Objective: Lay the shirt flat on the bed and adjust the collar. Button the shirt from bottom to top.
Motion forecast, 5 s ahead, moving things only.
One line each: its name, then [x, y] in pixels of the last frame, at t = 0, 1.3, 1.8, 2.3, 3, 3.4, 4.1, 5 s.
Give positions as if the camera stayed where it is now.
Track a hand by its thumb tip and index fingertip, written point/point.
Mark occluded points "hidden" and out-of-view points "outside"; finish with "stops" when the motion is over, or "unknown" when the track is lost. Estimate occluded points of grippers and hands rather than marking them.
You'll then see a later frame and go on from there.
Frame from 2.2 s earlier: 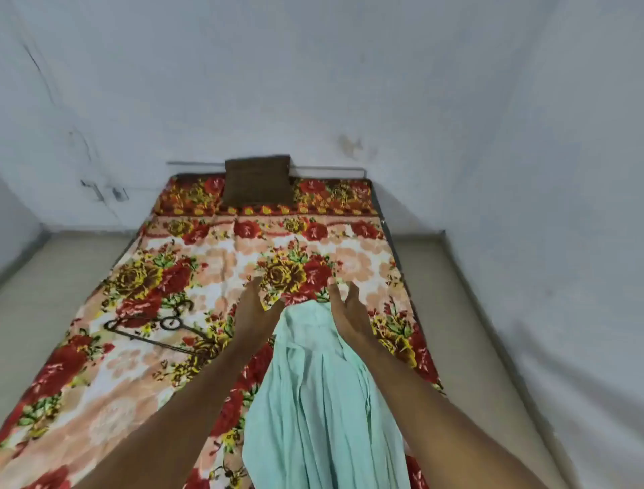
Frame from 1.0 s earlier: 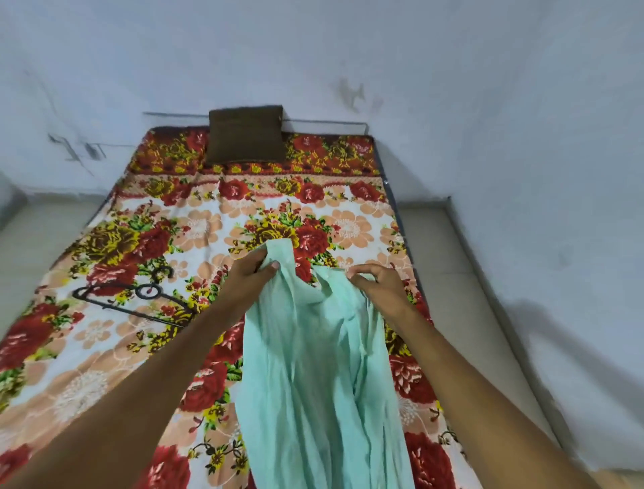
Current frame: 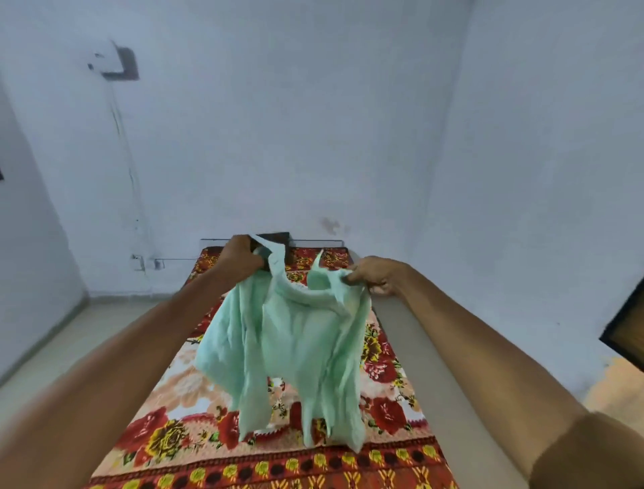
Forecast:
mint green button-up shirt: [294, 348] [309, 405] [285, 456] [262, 471] [274, 404] [277, 398] [273, 417] [273, 430]
left hand: [265, 262]/[262, 254] [239, 257]/[236, 229] [212, 289]/[228, 282] [187, 324]/[201, 323] [239, 320]/[240, 317] [248, 338]/[248, 342] [252, 388]/[247, 373] [233, 417]/[243, 388]
right hand: [344, 283]/[346, 286] [355, 212]/[364, 206] [346, 266]/[337, 254] [319, 309]/[318, 297] [300, 308]/[301, 305] [293, 329]/[293, 327] [259, 389]/[263, 387] [260, 396]/[258, 399]

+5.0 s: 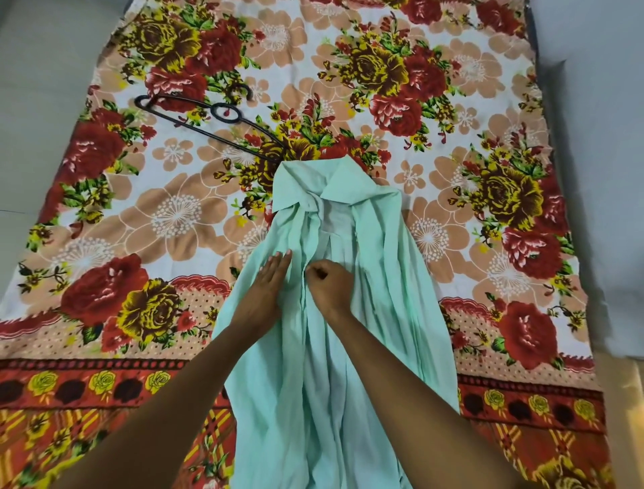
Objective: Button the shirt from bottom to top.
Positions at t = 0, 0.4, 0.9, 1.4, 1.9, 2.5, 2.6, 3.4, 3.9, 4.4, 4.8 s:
mint green button-up shirt: [334, 338] [334, 343] [330, 348] [331, 348] [333, 347] [328, 344] [333, 348] [334, 356] [330, 362] [333, 351] [334, 339]
left hand: [263, 297]/[282, 251] [278, 336]/[283, 298] [285, 375]/[267, 321] [274, 371]/[265, 364] [222, 335]/[226, 335] [216, 367]/[203, 360] [248, 383]/[217, 351] [227, 473]/[235, 415] outside/[283, 421] [309, 420]/[279, 390] [345, 356]/[334, 344]
right hand: [313, 269]/[308, 272] [305, 285]/[308, 299] [282, 325]/[288, 338] [284, 332]/[280, 331] [291, 332]/[297, 319] [292, 352]/[289, 350] [270, 377]/[275, 380] [302, 405]/[305, 404] [295, 451]/[303, 428] outside/[294, 481] [364, 367]/[355, 359]

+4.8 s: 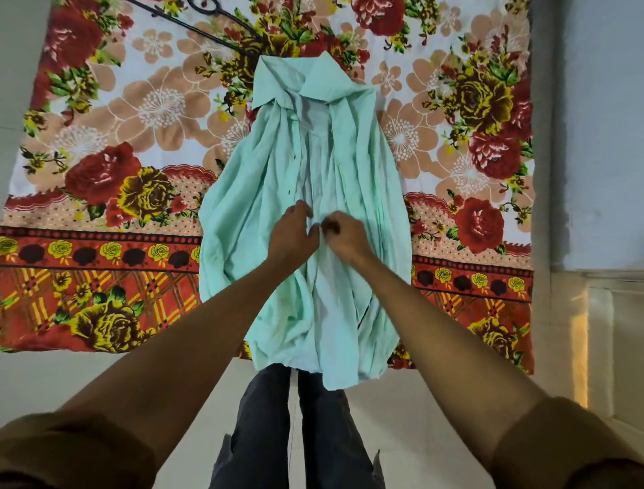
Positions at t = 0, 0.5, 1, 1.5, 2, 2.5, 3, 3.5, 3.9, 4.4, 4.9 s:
mint green button-up shirt: [307, 212] [309, 208] [310, 211] [311, 216] [311, 221] [311, 230] [311, 232] [310, 228] [308, 217] [311, 214] [314, 213]
left hand: [316, 224]/[306, 216] [335, 204]/[337, 206] [347, 231]/[345, 234] [346, 252]/[347, 254] [323, 265]/[330, 269] [344, 263]/[336, 276] [313, 262]/[320, 277] [325, 303]/[301, 300] [358, 281]/[351, 244] [389, 294]/[380, 270] [398, 271]/[394, 275]
right hand: [332, 235]/[324, 230] [361, 210]/[355, 194] [367, 231]/[359, 215] [364, 244]/[359, 229] [347, 258]/[358, 252] [336, 285]/[338, 280] [357, 285]/[367, 275] [355, 292]/[354, 305] [399, 256]/[403, 254] [395, 289]/[400, 285] [435, 294]/[436, 295]

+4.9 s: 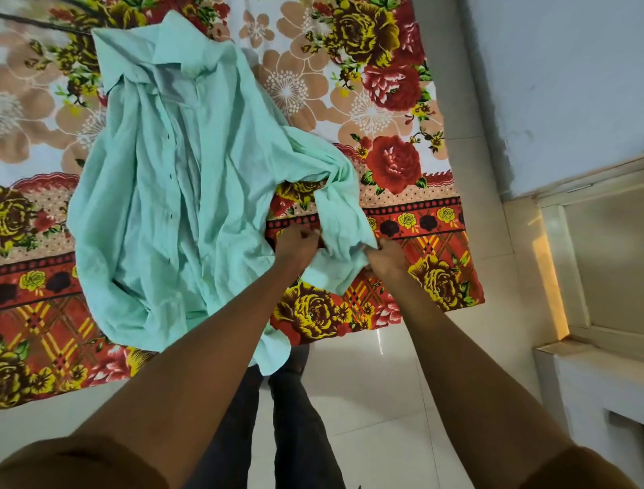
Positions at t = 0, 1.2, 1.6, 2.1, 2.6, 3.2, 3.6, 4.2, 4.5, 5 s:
mint green button-up shirt: [201, 192] [198, 199] [196, 201] [192, 209] [177, 205] [155, 219] [153, 221] [167, 219] [143, 224] [159, 216]
left hand: [313, 232]/[312, 238] [242, 255]/[224, 249] [249, 276]/[223, 263] [83, 275]/[76, 275] [66, 296]/[74, 292] [17, 321]/outside [42, 336]/[42, 334] outside/[6, 362] outside outside
right hand: [361, 246]/[366, 248] [252, 246]/[261, 242] [311, 249]/[313, 241] [131, 273]/[117, 249] [90, 305]/[114, 287] [54, 318]/[88, 313] [52, 347]/[25, 348] [41, 352]/[57, 334] outside [25, 314]/[39, 303]

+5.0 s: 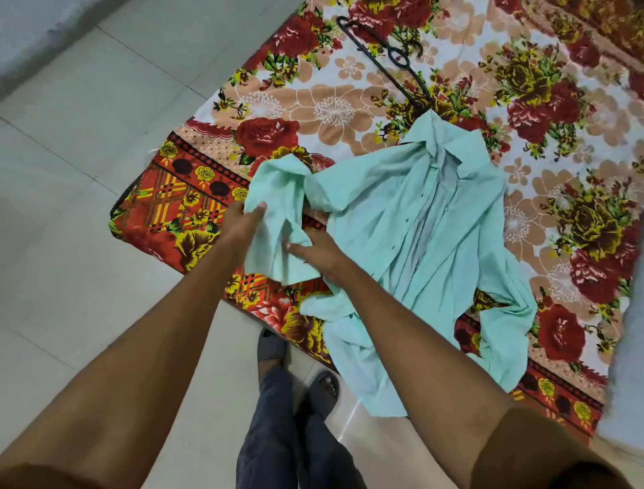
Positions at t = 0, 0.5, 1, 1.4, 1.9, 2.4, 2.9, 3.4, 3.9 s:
mint green button-up shirt: [415, 252] [410, 251] [411, 247] [411, 249] [413, 257] [419, 257] [415, 256] [412, 262] [415, 268]
left hand: [264, 207]/[257, 211] [267, 249]/[245, 216] [374, 292]/[359, 264] [342, 303]/[348, 293] [352, 342]/[368, 318] [352, 353]/[372, 323] [354, 340]/[348, 333] [337, 359]/[349, 347] [361, 356]/[365, 342]
right hand: [286, 242]/[288, 239] [272, 269]/[281, 267] [404, 261]/[403, 262] [388, 345]/[400, 340] [384, 355]/[381, 344] [382, 325]/[386, 326] [393, 335]/[392, 328] [391, 359]/[392, 345] [389, 336]/[391, 330]

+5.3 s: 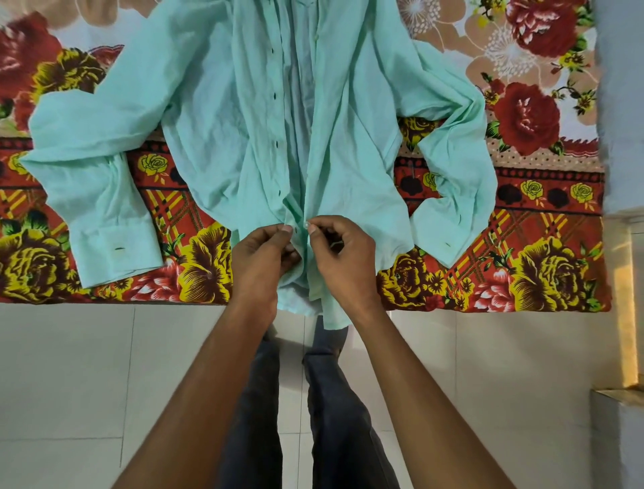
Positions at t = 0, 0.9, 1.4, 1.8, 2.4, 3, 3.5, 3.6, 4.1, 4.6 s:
left hand: [290, 233]/[293, 234] [299, 232]/[299, 232] [303, 191]/[283, 178] [281, 199]/[268, 201] [275, 179]/[277, 177] [289, 187]/[287, 158] [301, 177]/[279, 156] [302, 176]/[273, 150] [296, 175]/[271, 159] [300, 178]/[299, 175]
right hand: [317, 227]/[312, 222] [315, 223]/[308, 228] [317, 185]/[312, 182] [289, 191]/[295, 190] [306, 177]/[303, 173] [313, 174]/[307, 173] [313, 173]/[306, 180] [314, 172]/[307, 181] [316, 170]/[308, 175] [318, 172]/[310, 176]

